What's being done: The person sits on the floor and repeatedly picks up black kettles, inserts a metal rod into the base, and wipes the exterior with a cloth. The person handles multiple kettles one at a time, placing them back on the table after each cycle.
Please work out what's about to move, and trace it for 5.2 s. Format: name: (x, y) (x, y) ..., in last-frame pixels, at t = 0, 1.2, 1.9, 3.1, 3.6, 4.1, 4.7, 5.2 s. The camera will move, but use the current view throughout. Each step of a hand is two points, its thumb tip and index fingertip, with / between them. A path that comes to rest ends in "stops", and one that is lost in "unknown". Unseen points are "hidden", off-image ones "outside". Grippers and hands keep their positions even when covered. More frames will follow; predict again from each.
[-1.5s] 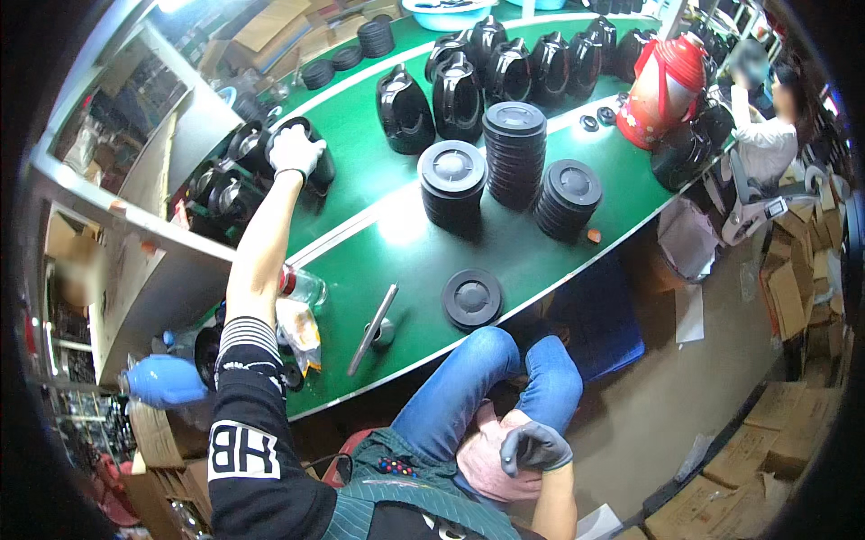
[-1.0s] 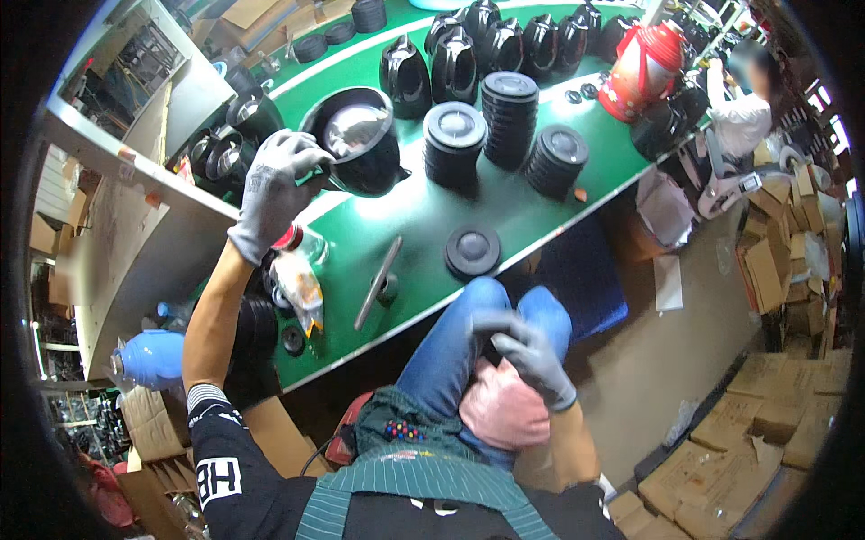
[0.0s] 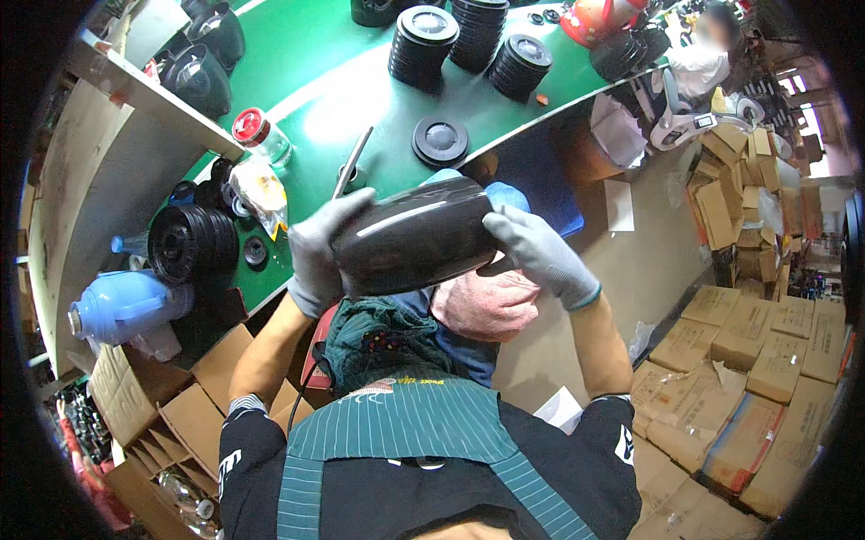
black kettle: (412, 239) (374, 226) (395, 264) (410, 262) (405, 263) (403, 260) (410, 266) (486, 276)
round black base cap: (439, 140) (456, 187) (495, 249) (497, 244) (502, 258) (497, 258) (508, 267) (523, 242)
left hand: (371, 228)/(369, 195) (325, 231)/(318, 205) (348, 254)/(354, 222) (352, 251)/(361, 221) (356, 253)/(360, 220) (360, 252)/(370, 214) (359, 245)/(363, 216) (412, 293)/(430, 260)
right hand: (481, 229)/(476, 223) (475, 182)/(445, 147) (499, 301)/(493, 206) (499, 263)/(491, 193) (508, 306)/(501, 208) (468, 298)/(479, 240) (487, 312)/(506, 229) (524, 264)/(515, 204)

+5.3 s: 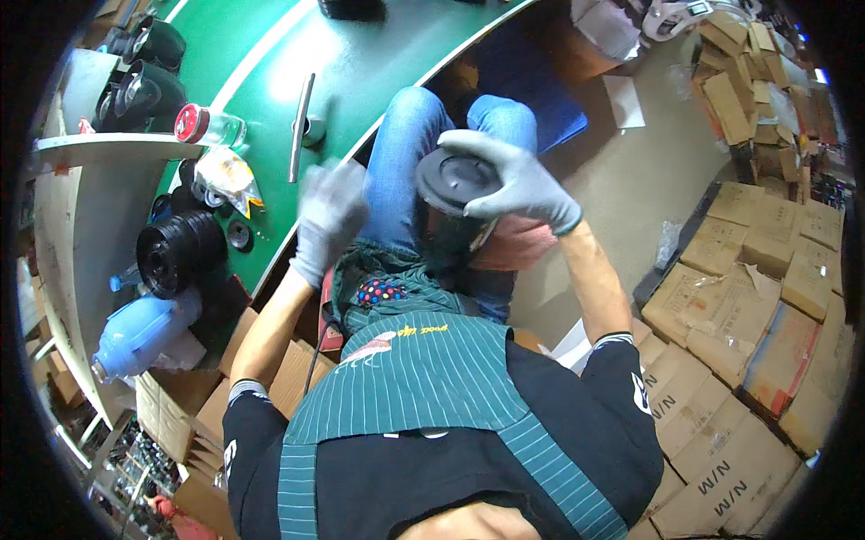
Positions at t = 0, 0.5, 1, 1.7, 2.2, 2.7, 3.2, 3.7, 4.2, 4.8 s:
black kettle: (453, 223) (428, 250) (428, 250) (428, 250) (428, 250) (428, 250) (428, 250) (428, 250) (428, 250) (429, 290)
round black base cap: (458, 180) (443, 205) (443, 205) (443, 205) (443, 205) (443, 205) (443, 205) (443, 205) (443, 205) (418, 283)
metal T-handle wrench: (303, 128) (421, 153) (441, 170) (456, 227) (414, 219) (410, 169) (419, 193) (419, 219) (415, 180) (294, 123)
left hand: (359, 208)/(356, 175) (388, 176)/(398, 135) (468, 230)/(449, 143) (552, 170)/(546, 203) (363, 93)/(365, 94) (421, 198)/(382, 202) (420, 213)/(384, 216) (378, 237)/(370, 213) (385, 192)/(372, 175) (298, 145)/(279, 150)
right hand: (469, 212)/(443, 145) (531, 139)/(464, 118) (437, 124)/(409, 121) (414, 346)/(420, 324) (490, 97)/(413, 85) (485, 87)/(424, 76) (441, 122)/(434, 138) (502, 206)/(480, 229) (472, 213)/(471, 166) (440, 340)/(444, 261)

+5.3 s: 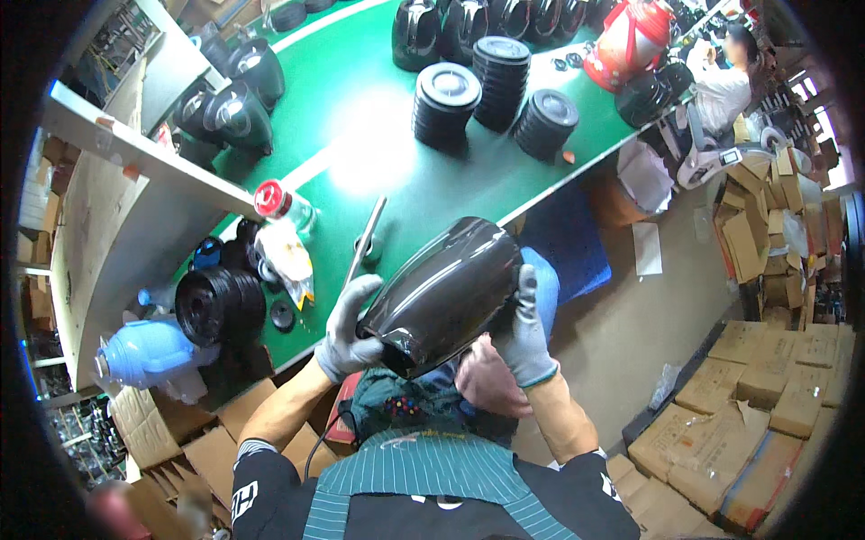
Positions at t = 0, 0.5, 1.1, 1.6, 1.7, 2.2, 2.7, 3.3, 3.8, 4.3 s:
black kettle: (439, 297) (358, 77) (371, 72) (383, 68) stops
pink cloth: (489, 378) (489, 378) (489, 378) (535, 381) (539, 385) (550, 408) (500, 403) (575, 348) (615, 342) (585, 351)
left hand: (390, 340)/(367, 288) (354, 79)/(343, 60) (471, 270)/(478, 266) (498, 360)/(512, 323) (503, 365)/(520, 326) (522, 423)/(567, 410) (469, 400)/(489, 374) (552, 292)/(561, 277) (632, 276)/(627, 252) (612, 257)/(627, 241)
right hand: (532, 271)/(489, 258) (514, 255)/(467, 258) (604, 353)/(606, 331) (556, 406)/(565, 387) (548, 411)/(566, 394) (522, 441)/(549, 423) (516, 422)/(528, 397) (602, 344)/(606, 326) (676, 319)/(683, 293) (662, 309)/(615, 284)

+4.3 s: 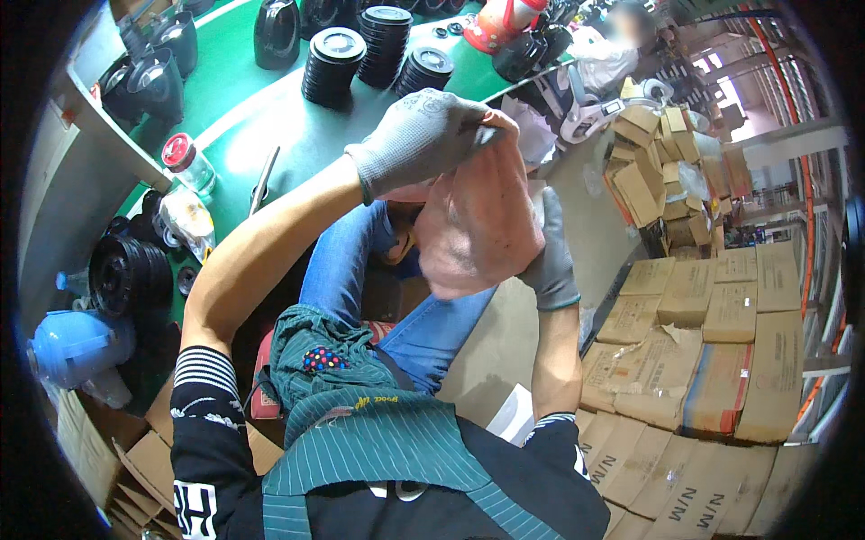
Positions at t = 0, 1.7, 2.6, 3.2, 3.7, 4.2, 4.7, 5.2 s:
black kettle: (177, 42) (177, 42) (177, 42) (177, 42) (177, 42) (191, 29) (222, 13) (276, 141)
pink cloth: (480, 216) (496, 204) (426, 313) (429, 317) (409, 315) (400, 316) (408, 322) (408, 322)
left hand: (486, 133)/(497, 123) (432, 145)/(440, 133) (415, 258)/(408, 254) (398, 301)/(380, 285) (394, 308)/(385, 293) (196, 41)/(190, 33) (195, 32)/(194, 20) (226, 190)/(238, 164)
right hand: (549, 195)/(499, 183) (501, 259)/(505, 243) (483, 353)/(471, 345) (469, 326)/(465, 321) (417, 291)/(447, 264) (417, 296)/(447, 271) (413, 289)/(443, 259) (354, 218)/(335, 142)

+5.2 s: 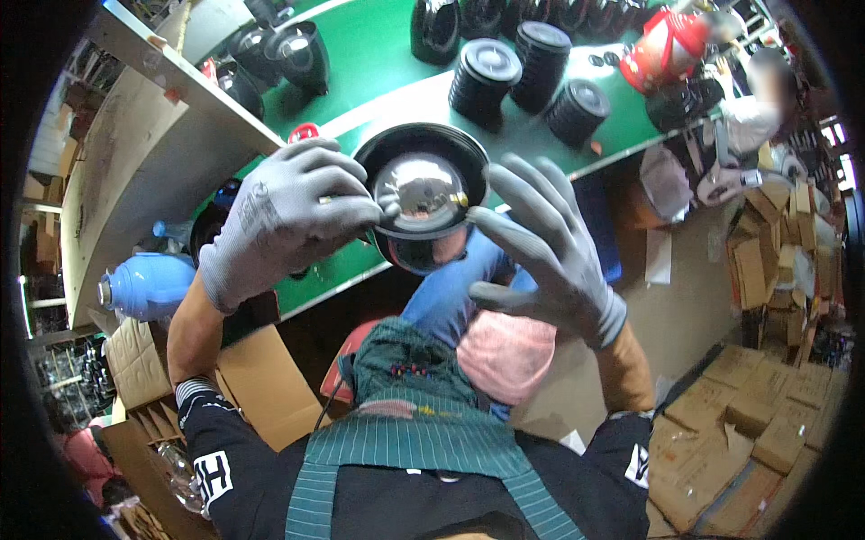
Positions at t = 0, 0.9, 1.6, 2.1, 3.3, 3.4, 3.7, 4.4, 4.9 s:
black kettle: (420, 196) (487, 260) (415, 199) (431, 228) (471, 285) (474, 282) (511, 304) (550, 303) (509, 306)
round black base cap: (588, 97) (588, 97) (593, 98) (579, 96) (555, 301) (558, 293) (563, 289) (586, 294) (564, 302)
left hand: (358, 224)/(374, 205) (441, 245)/(449, 207) (410, 248)/(428, 236) (397, 262)/(400, 236) (386, 272)/(391, 245) (387, 274)/(388, 244) (436, 270)/(452, 250) (474, 258)/(482, 228) (438, 261)/(448, 235)
right hand: (484, 285)/(485, 218) (539, 257)/(535, 243) (580, 99)/(618, 84) (567, 105)/(593, 79) (539, 351)/(559, 260) (543, 347)/(560, 257) (568, 267)/(544, 245) (600, 294)/(593, 249) (570, 309)/(560, 245)

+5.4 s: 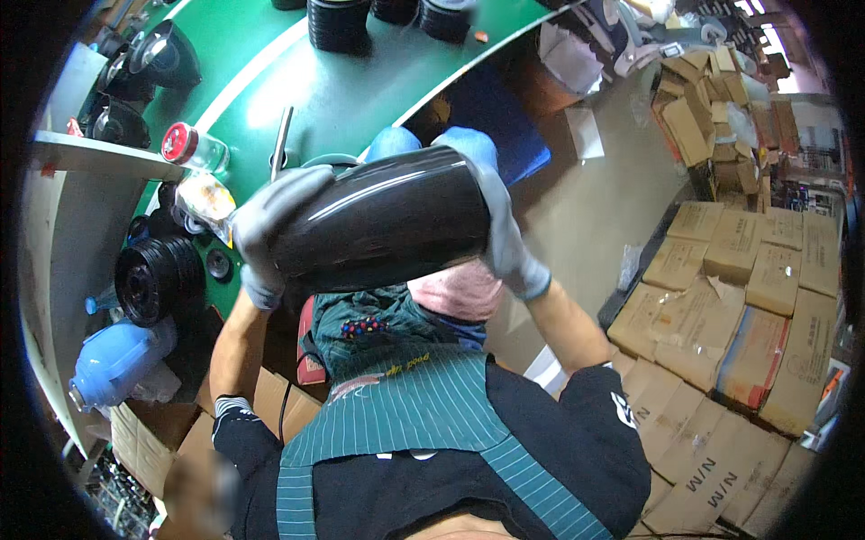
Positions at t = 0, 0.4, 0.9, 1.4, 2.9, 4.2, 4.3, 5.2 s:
black kettle: (381, 220) (372, 228) (395, 244) (391, 254) (412, 252) hidden hidden (420, 277)
round black base cap: hidden hidden hidden (407, 203) (403, 210) (422, 266) stops
round black base cap: (477, 193) (476, 191) (476, 219) (407, 203) (403, 210) (422, 266) stops
metal T-handle wrench: (280, 144) (280, 144) (280, 144) (280, 144) (261, 145) (444, 171) (438, 170) (437, 231)
left hand: (326, 216)/(318, 170) (300, 218)/(305, 193) (350, 238)/(347, 195) (355, 250)/(373, 229) (279, 158)/(259, 139) (519, 293)/(499, 186) (530, 288)/(495, 182) (470, 149)/(489, 155)
right hand: (473, 205)/(459, 141) (500, 214)/(454, 140) (512, 211)/(467, 174) (420, 215)/(423, 170) (390, 214)/(398, 158) (424, 134)/(391, 128) (401, 138)/(370, 130) (450, 346)/(472, 329)

